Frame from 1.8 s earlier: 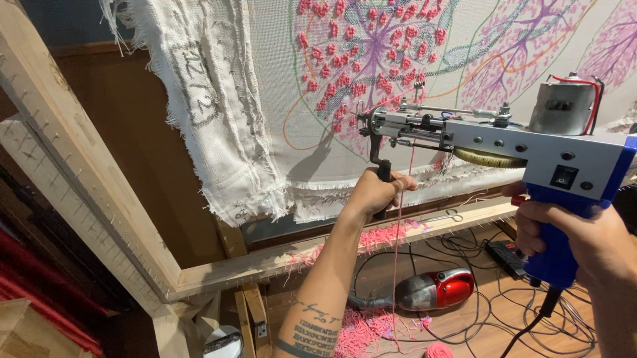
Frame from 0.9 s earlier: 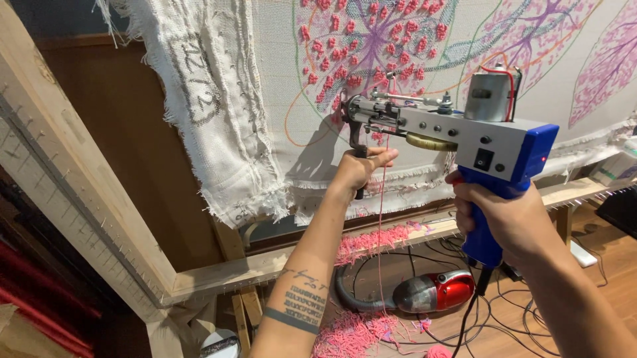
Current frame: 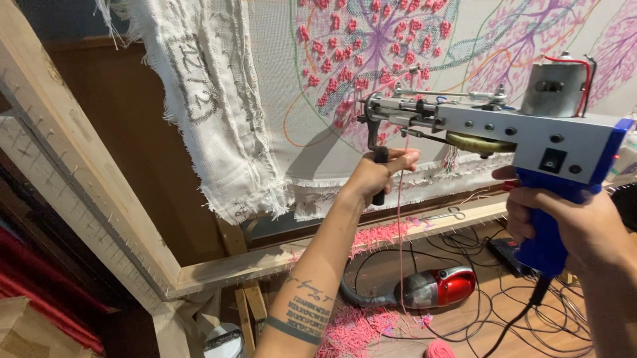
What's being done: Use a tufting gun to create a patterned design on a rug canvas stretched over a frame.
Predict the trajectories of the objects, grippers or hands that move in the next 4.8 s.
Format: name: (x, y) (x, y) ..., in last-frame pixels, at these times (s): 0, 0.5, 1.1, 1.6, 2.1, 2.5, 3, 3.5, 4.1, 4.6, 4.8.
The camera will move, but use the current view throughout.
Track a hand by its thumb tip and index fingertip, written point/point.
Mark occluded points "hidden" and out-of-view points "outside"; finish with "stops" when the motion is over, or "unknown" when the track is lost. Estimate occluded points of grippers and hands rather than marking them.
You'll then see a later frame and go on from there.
blue and silver tufting gun: (516, 134) (546, 143) (500, 139) (461, 139) (461, 129) (494, 138) (554, 151) (592, 158) (573, 166) (527, 164) (523, 161)
pink yarn strand: (400, 194) (421, 200) (402, 201) (390, 200) (398, 199) (404, 198) (421, 198) (455, 196) (440, 202) (411, 213) (408, 213)
left hand: (415, 154)/(416, 156) (432, 171)/(430, 169) (413, 170)/(410, 169) (391, 158)/(388, 158) (389, 149)/(388, 148) (405, 152)/(409, 155) (433, 163)/(429, 163) (342, 107)/(363, 117) (389, 154)/(387, 155) (422, 175)/(425, 172) (422, 180)/(423, 179)
right hand: (516, 196)/(501, 177) (546, 214)/(531, 191) (504, 200)/(494, 183) (455, 196)/(451, 185) (450, 185)/(445, 173) (495, 198)/(482, 182) (549, 216)/(527, 194) (577, 223)/(557, 205) (564, 229)/(542, 207) (535, 224)/(517, 207) (530, 220)/(512, 206)

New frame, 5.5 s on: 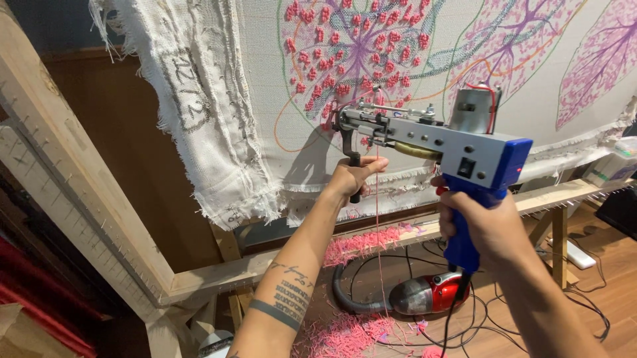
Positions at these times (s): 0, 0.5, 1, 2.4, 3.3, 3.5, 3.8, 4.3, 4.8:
blue and silver tufting gun: (451, 144) (434, 141) (464, 143) (542, 170) (512, 171) (504, 168) (493, 160) (463, 144) (450, 133)
pink yarn strand: (377, 199) (388, 198) (396, 198) (435, 205) (409, 211) (405, 210) (400, 204) (390, 196) (399, 194)
left hand: (384, 164)/(381, 162) (372, 157)/(369, 154) (389, 159)/(394, 148) (338, 122)/(335, 124) (418, 181)/(418, 187) (413, 185)/(411, 186) (409, 167)/(409, 169) (394, 152)/(394, 149) (388, 142)/(388, 145)
right hand: (448, 198)/(442, 187) (420, 191)/(418, 186) (461, 197)/(451, 179) (534, 231)/(513, 205) (515, 232)/(495, 209) (509, 227)/(491, 208) (495, 215)/(480, 199) (463, 196)/(454, 181) (448, 185)/(442, 174)

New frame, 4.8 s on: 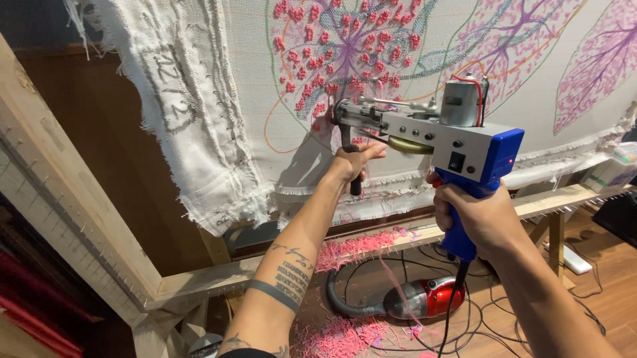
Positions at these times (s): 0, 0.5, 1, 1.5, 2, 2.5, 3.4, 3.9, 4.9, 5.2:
blue and silver tufting gun: (443, 138) (484, 143) (506, 161) (500, 157) (464, 145) (436, 148) (499, 147) (491, 151) (446, 134) (466, 132)
pink yarn strand: (392, 199) (401, 197) (394, 206) (398, 208) (389, 204) (377, 206) (393, 200) (394, 205) (425, 173) (389, 177)
left hand: (382, 147)/(382, 150) (395, 153)/(398, 154) (412, 168)/(417, 168) (407, 164)/(413, 165) (394, 154)/(395, 158) (385, 148)/(381, 148) (407, 155)/(412, 159) (407, 172)/(407, 172) (388, 148)/(388, 147) (391, 151)/(395, 141)
right hand: (439, 192)/(434, 180) (488, 203)/(477, 187) (510, 226)/(503, 197) (502, 221)/(486, 201) (464, 204)/(461, 186) (435, 201)/(432, 193) (500, 209)/(483, 193) (493, 211)/(479, 197) (440, 189)/(440, 181) (464, 192)/(457, 176)

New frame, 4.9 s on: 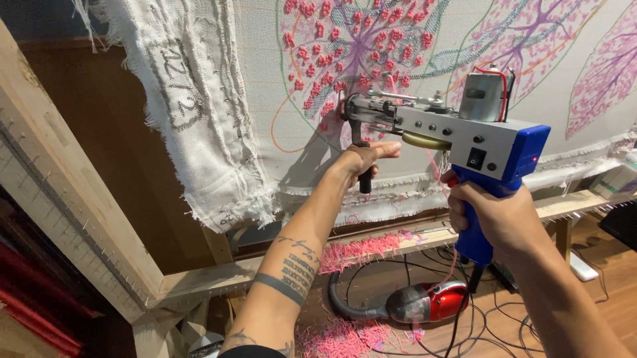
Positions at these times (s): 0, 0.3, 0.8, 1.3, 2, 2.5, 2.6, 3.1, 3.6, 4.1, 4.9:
blue and silver tufting gun: (460, 134) (481, 132) (535, 145) (561, 159) (570, 171) (503, 149) (498, 148) (566, 162) (631, 184) outside (586, 187)
pink yarn strand: (436, 174) (399, 177) (410, 203) (406, 208) (426, 213) (400, 203) (399, 204) (410, 209) (439, 225) (487, 238) (427, 237)
left hand: (398, 148)/(397, 147) (402, 151)/(406, 140) (411, 157)/(424, 161) (426, 176)/(426, 180) (438, 167)/(445, 178) (413, 157)/(418, 166) (409, 157)/(416, 164) (432, 183)/(427, 185) (468, 194)/(461, 200) (511, 196)/(520, 203) (435, 204)/(439, 213)
right hand: (455, 191)/(455, 182) (480, 194)/(473, 178) (537, 210)/(508, 186) (557, 226)/(526, 197) (566, 238)/(526, 207) (509, 210)/(487, 197) (503, 210)/(484, 197) (562, 229)/(526, 201) (626, 254)/(578, 222) outside/(627, 248) (591, 253)/(551, 226)

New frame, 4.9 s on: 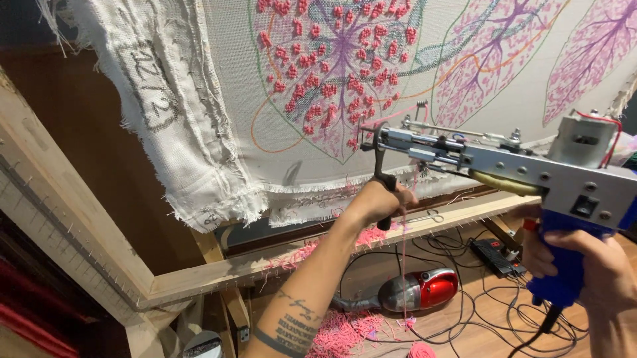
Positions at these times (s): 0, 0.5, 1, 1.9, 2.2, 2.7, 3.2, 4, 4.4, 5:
blue and silver tufting gun: (549, 176) (497, 145) (470, 135) (449, 130) (505, 144) (508, 153) (383, 195) (347, 183) (359, 188) (362, 190)
pink yarn strand: (404, 229) (393, 201) (382, 197) (368, 186) (388, 191) (387, 204) (319, 222) (297, 221) (302, 221) (303, 224)
left hand: (411, 197)/(416, 205) (396, 169)/(384, 183) (388, 155)/(382, 167) (376, 143)/(380, 134) (393, 153)/(404, 152) (386, 159)/(394, 159) (293, 184)/(297, 197) (258, 189)/(268, 192) (268, 188)/(279, 189) (265, 188)/(276, 193)
right hand: (552, 239)/(518, 214) (506, 205)/(480, 186) (473, 192)/(458, 175) (446, 186)/(441, 173) (512, 202)/(490, 185) (562, 197)/(503, 175) (360, 114)/(357, 119) (344, 127)/(343, 130) (355, 104)/(349, 109) (341, 140)/(343, 143)

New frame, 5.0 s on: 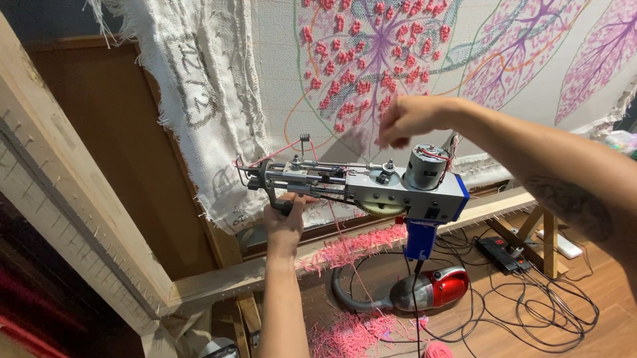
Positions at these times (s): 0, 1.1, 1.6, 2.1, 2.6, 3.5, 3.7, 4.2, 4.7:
blue and silver tufting gun: (401, 194) (413, 201) (413, 201) (413, 203) (413, 201) (400, 199) (405, 185) (483, 180) (541, 187)
pink yarn strand: (338, 229) (345, 227) (344, 226) (345, 228) (345, 228) (348, 233) (351, 223) (404, 224) (478, 241)
left hand: (299, 192)/(310, 198) (311, 199)/(318, 204) (310, 197)/(322, 201) (310, 197)/(323, 199) (311, 195)/(320, 199) (310, 197)/(310, 208) (316, 193)/(316, 201) (386, 191)/(390, 185) (477, 214)/(459, 205)
right hand: (379, 143)/(380, 146) (378, 100)/(379, 100) (379, 86)/(381, 90) (363, 105)/(363, 102) (364, 99)/(375, 110) (389, 171)/(365, 153) (409, 181)/(408, 151) (503, 205)/(483, 204) (546, 212)/(536, 210)

